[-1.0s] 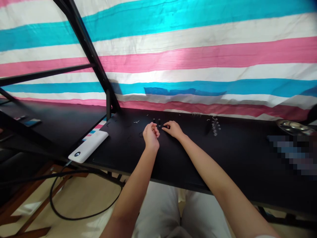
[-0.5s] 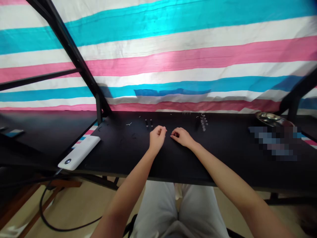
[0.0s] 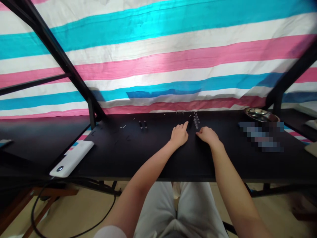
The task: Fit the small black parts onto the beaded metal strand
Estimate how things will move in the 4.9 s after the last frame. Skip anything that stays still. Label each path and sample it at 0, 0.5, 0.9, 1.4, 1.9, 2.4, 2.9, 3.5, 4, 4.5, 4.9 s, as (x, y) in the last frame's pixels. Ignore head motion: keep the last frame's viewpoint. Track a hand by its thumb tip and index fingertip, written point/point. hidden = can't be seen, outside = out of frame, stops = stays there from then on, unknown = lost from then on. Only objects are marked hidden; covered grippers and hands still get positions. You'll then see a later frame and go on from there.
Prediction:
silver beaded metal pin: (197, 128) (197, 127) (192, 124) (191, 125) (188, 128) (187, 126) (187, 126) (184, 123) (171, 130) (155, 125) (150, 124)
small black sleeve: hidden (185, 125) (184, 124) (184, 124) (183, 124) (186, 125) (186, 126) (184, 124) (172, 130) (156, 125) (150, 124)
left hand: (186, 133)/(188, 123) (186, 126)/(186, 125) (186, 125)/(184, 124) (185, 124)/(183, 125) (184, 123)/(185, 123) (184, 124)/(183, 125) (184, 124)/(183, 125) (163, 131)/(163, 132) (162, 133)/(162, 134) (164, 135)/(163, 139) (164, 135)/(163, 140)
right hand: (195, 134)/(198, 135) (195, 128)/(198, 128) (191, 129)/(191, 130) (192, 129)/(191, 129) (189, 130)/(188, 130) (187, 129)/(186, 126) (187, 129)/(186, 126) (184, 127)/(183, 126) (169, 131)/(168, 129) (154, 127)/(154, 126) (150, 128)/(152, 128)

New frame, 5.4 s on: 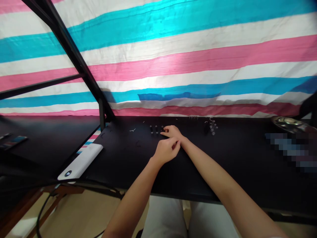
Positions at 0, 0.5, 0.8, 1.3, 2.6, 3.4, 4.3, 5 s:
silver beaded metal pin: hidden hidden hidden (214, 132) (214, 132) (209, 131) (208, 133) (206, 132)
small black sleeve: hidden hidden hidden hidden hidden (203, 127) (209, 132) (206, 131)
left hand: (179, 143)/(177, 147) (178, 142)/(177, 147) (178, 142)/(177, 146) (176, 140)/(177, 142) (208, 134)/(210, 123) (202, 127)/(200, 129) (207, 132)/(206, 132) (204, 129)/(203, 128)
right hand: (161, 133)/(164, 134) (161, 133)/(166, 135) (161, 134)/(164, 134) (167, 134)/(167, 134) (211, 135)/(218, 133) (208, 134)/(209, 134) (209, 136)/(208, 134) (205, 135)/(204, 135)

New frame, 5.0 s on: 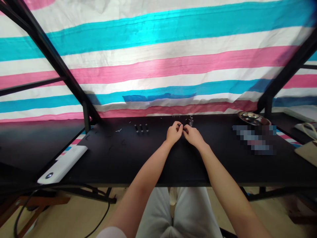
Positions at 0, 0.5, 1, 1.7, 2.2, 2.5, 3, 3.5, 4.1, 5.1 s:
silver beaded metal pin: (184, 128) (183, 133) (180, 132) (170, 132) (155, 128) (152, 127) stops
small black sleeve: (182, 127) (183, 133) (180, 132) (171, 133) (156, 128) (152, 127) stops
silver beaded metal pin: hidden hidden hidden hidden hidden hidden (190, 125) (190, 125) (192, 125) (176, 131)
left hand: (182, 126)/(182, 125) (182, 127)/(182, 130) (163, 135)/(164, 138) (161, 136)/(161, 139) (164, 140)/(164, 143) (165, 140)/(164, 144) (163, 139)/(163, 142) (172, 145)/(171, 147) (186, 129)/(187, 119) (166, 130)/(167, 127)
right hand: (183, 131)/(183, 131) (181, 137)/(181, 136) (179, 137)/(182, 138) (170, 135)/(169, 134) (155, 131)/(156, 131) (151, 131)/(155, 132) (158, 133)/(158, 132) (190, 135)/(191, 135) (190, 128)/(192, 127) (178, 136)/(179, 136)

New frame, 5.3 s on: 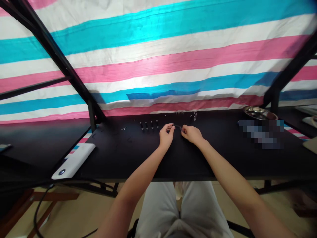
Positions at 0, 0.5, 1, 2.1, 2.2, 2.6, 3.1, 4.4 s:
silver beaded metal pin: (181, 128) (180, 129) (179, 128) (179, 126) (178, 127) (170, 126) (161, 123) (162, 123)
small black sleeve: (174, 126) (175, 127) (178, 127) (179, 126) (178, 127) (170, 125) (161, 123) (162, 123)
left hand: (174, 127)/(174, 125) (176, 129)/(176, 127) (179, 130)/(178, 129) (176, 126)/(176, 131) (177, 128)/(177, 132) (183, 135)/(182, 140) stops
right hand: (182, 132)/(183, 132) (181, 132)/(182, 131) (179, 131)/(179, 132) (178, 129)/(180, 131) (178, 130)/(179, 131) (170, 129)/(172, 131) (162, 127)/(163, 128) (191, 122)/(198, 120)

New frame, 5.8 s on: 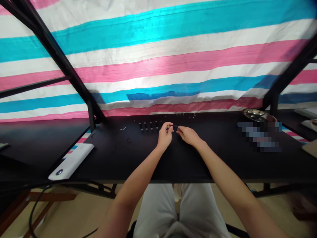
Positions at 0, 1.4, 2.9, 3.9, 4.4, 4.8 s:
silver beaded metal pin: (177, 129) (175, 127) (166, 124) stops
small black sleeve: (172, 126) (174, 126) (166, 124) stops
left hand: (172, 127)/(172, 125) (174, 128)/(173, 127) (177, 134)/(178, 135) (182, 140)/(179, 131) stops
right hand: (178, 132)/(178, 132) (177, 129)/(176, 128) (177, 128)/(177, 126) (190, 130)/(193, 124) unknown

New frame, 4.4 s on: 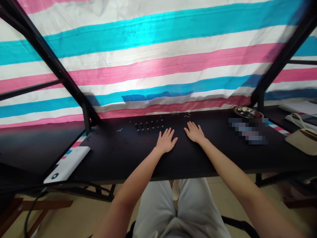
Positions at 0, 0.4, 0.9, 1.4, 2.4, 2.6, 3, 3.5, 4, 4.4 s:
silver beaded metal pin: (162, 123) (162, 123) (162, 123) (162, 123) (169, 125) (173, 121) (167, 126) (169, 127) (170, 129) (187, 116)
small black sleeve: (162, 123) (162, 123) (162, 123) (162, 123) (167, 126) (165, 126) (165, 127) (168, 128) (170, 129) (188, 116)
left hand: (177, 138)/(175, 131) (177, 138)/(174, 130) (177, 138)/(175, 131) (162, 126)/(164, 129) (166, 124)/(165, 126) (166, 124)/(164, 126) (169, 126)/(167, 127) (167, 126)/(170, 127) (167, 128)/(170, 127) (171, 132)/(174, 132)

